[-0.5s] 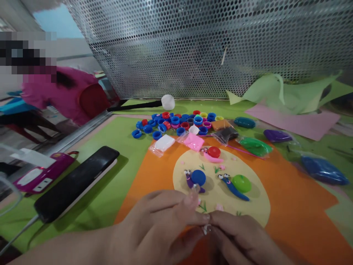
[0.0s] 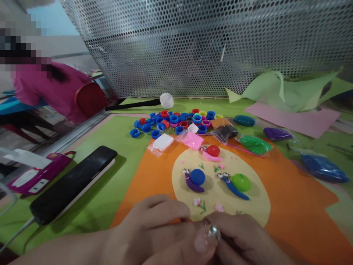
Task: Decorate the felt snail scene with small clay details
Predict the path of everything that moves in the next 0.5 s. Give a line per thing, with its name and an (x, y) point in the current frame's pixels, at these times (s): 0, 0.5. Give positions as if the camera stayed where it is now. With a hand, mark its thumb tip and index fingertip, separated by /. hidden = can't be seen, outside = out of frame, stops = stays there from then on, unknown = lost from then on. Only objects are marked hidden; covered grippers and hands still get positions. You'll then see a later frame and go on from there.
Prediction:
left hand: (182, 233)/(207, 237) (195, 227)/(213, 228)
right hand: (204, 232)/(212, 257) (204, 236)/(201, 255)

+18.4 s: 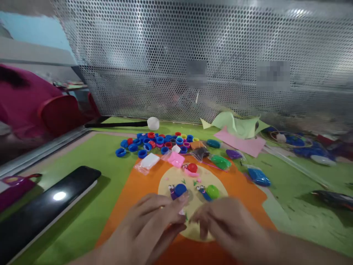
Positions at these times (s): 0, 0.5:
left hand: (177, 224)/(187, 202) (179, 211)/(187, 189)
right hand: (200, 204)/(203, 223) (211, 167)/(213, 166)

